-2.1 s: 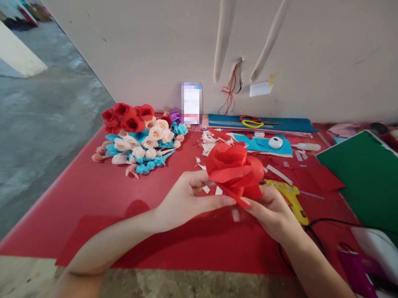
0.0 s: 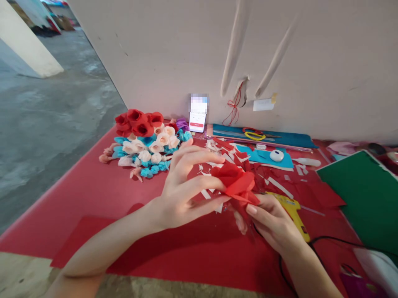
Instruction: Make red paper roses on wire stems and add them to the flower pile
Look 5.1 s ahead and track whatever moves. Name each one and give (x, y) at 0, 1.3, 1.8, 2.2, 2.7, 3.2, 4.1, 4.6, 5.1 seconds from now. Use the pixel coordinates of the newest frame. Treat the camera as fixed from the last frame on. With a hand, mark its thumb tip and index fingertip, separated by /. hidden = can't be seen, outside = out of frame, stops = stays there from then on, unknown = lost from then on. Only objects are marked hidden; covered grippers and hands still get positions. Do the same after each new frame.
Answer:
red paper rose on wire stem: (236, 184) (250, 209) (263, 234) (265, 244) (233, 255) (233, 259) (230, 197) (229, 199) (224, 208)
left hand: (223, 193)/(222, 189) (221, 205)/(210, 204) (225, 219)/(216, 223) (228, 220)/(220, 220) (220, 222)/(213, 237) (218, 229)/(211, 246) (227, 207)/(240, 197) (225, 205)/(238, 202) (223, 208)/(241, 195)
right hand: (245, 205)/(242, 226) (258, 222)/(244, 237) (231, 223)/(220, 212) unknown

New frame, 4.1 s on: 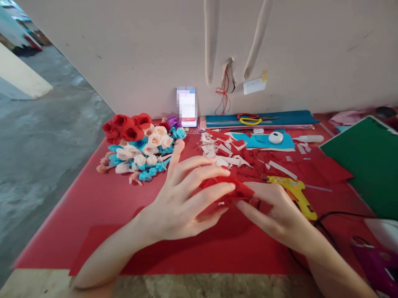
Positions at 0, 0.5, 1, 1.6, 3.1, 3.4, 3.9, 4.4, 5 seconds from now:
red paper rose on wire stem: (223, 189) (220, 191) (219, 201) (219, 203) (222, 205) (222, 206) (216, 201) (211, 192) (205, 182)
left hand: (220, 200)/(230, 188) (216, 198)/(227, 194) (217, 201)/(234, 185) (216, 199)/(224, 200) (221, 208)/(222, 213) (218, 208)/(219, 216) (212, 211)/(223, 217) unknown
right hand: (234, 202)/(239, 211) (234, 207)/(237, 214) (233, 204)/(234, 208) (234, 211)/(232, 198) (242, 212)/(236, 209) (240, 214)/(238, 208) (249, 201)/(244, 204) (311, 181)/(307, 180) (300, 197)/(304, 193)

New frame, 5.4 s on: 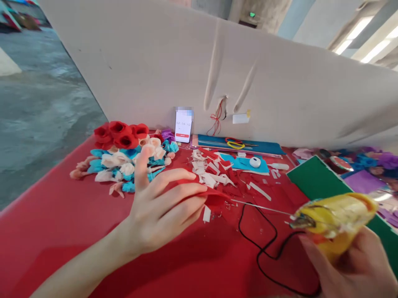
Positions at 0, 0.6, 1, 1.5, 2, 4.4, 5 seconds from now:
red paper rose on wire stem: (202, 197) (195, 184) (206, 191) (202, 190) (201, 188) (197, 190) (197, 190)
yellow hot glue gun: (339, 220) (317, 178) (260, 176) (285, 176) (284, 198) hidden hidden
left hand: (199, 193)/(199, 202) (198, 182)/(198, 183) (208, 193)/(209, 194) (202, 188)/(206, 191) (198, 192)/(201, 200) (201, 196)/(201, 202) (198, 195)/(199, 202)
right hand: (296, 229)/(321, 219) (288, 194)/(299, 194) (249, 193)/(255, 189) (269, 192)/(280, 190) (260, 211)/(282, 224) unknown

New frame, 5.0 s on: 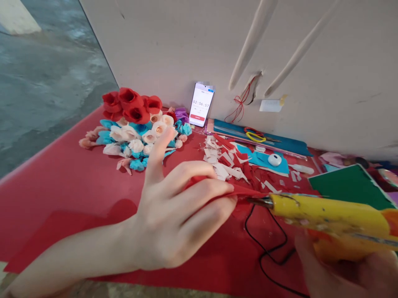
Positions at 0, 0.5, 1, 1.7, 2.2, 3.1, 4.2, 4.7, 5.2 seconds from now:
red paper rose on wire stem: (221, 190) (221, 190) (222, 185) (218, 181) (223, 195) (229, 207) (230, 214) (234, 196) (257, 177)
yellow hot glue gun: hidden (339, 223) (343, 219) (279, 203) (296, 211) stops
left hand: (222, 196)/(223, 207) (223, 196)/(225, 207) (221, 191)/(227, 200) (219, 180)/(220, 183) (226, 199)/(228, 199) (229, 213)/(232, 225) (234, 223)/(240, 237) (237, 207)/(267, 214) (239, 204)/(251, 185)

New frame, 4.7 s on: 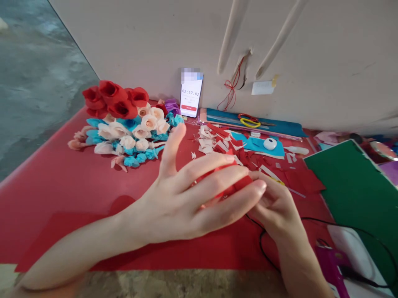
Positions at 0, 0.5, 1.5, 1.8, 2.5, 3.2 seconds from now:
red paper rose on wire stem: (225, 178) (247, 157) (232, 154) (228, 155) (218, 158) (195, 147)
left hand: (227, 187)/(254, 190) (230, 185)/(240, 166) (228, 176)/(228, 171) (223, 175)/(224, 171) (228, 181)/(217, 174) (220, 163)/(196, 167)
right hand: (237, 194)/(236, 186) (251, 177)/(245, 167) (241, 177)/(237, 174) (242, 177)/(240, 179) (246, 182)/(241, 186) (265, 154)/(261, 160)

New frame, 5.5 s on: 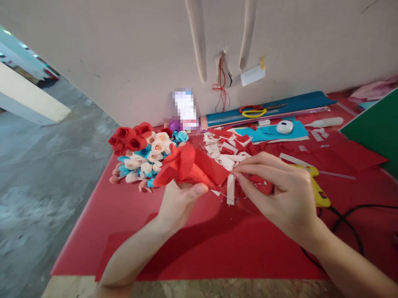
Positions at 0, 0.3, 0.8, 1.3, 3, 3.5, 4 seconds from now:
red paper rose on wire stem: (185, 168) (182, 168) (195, 169) (199, 169) (207, 187) (217, 202) (216, 199)
left hand: (213, 181)/(202, 183) (204, 182)/(188, 190) (215, 186)/(210, 168) (217, 187)/(211, 182) (212, 174)/(216, 158) (228, 212)/(232, 198) (221, 202)/(226, 195)
right hand: (242, 174)/(234, 179) (247, 154)/(247, 159) (219, 203)/(220, 203) (222, 193)/(229, 212) (236, 191)/(224, 188) (246, 204)/(236, 210) (244, 197)/(238, 202)

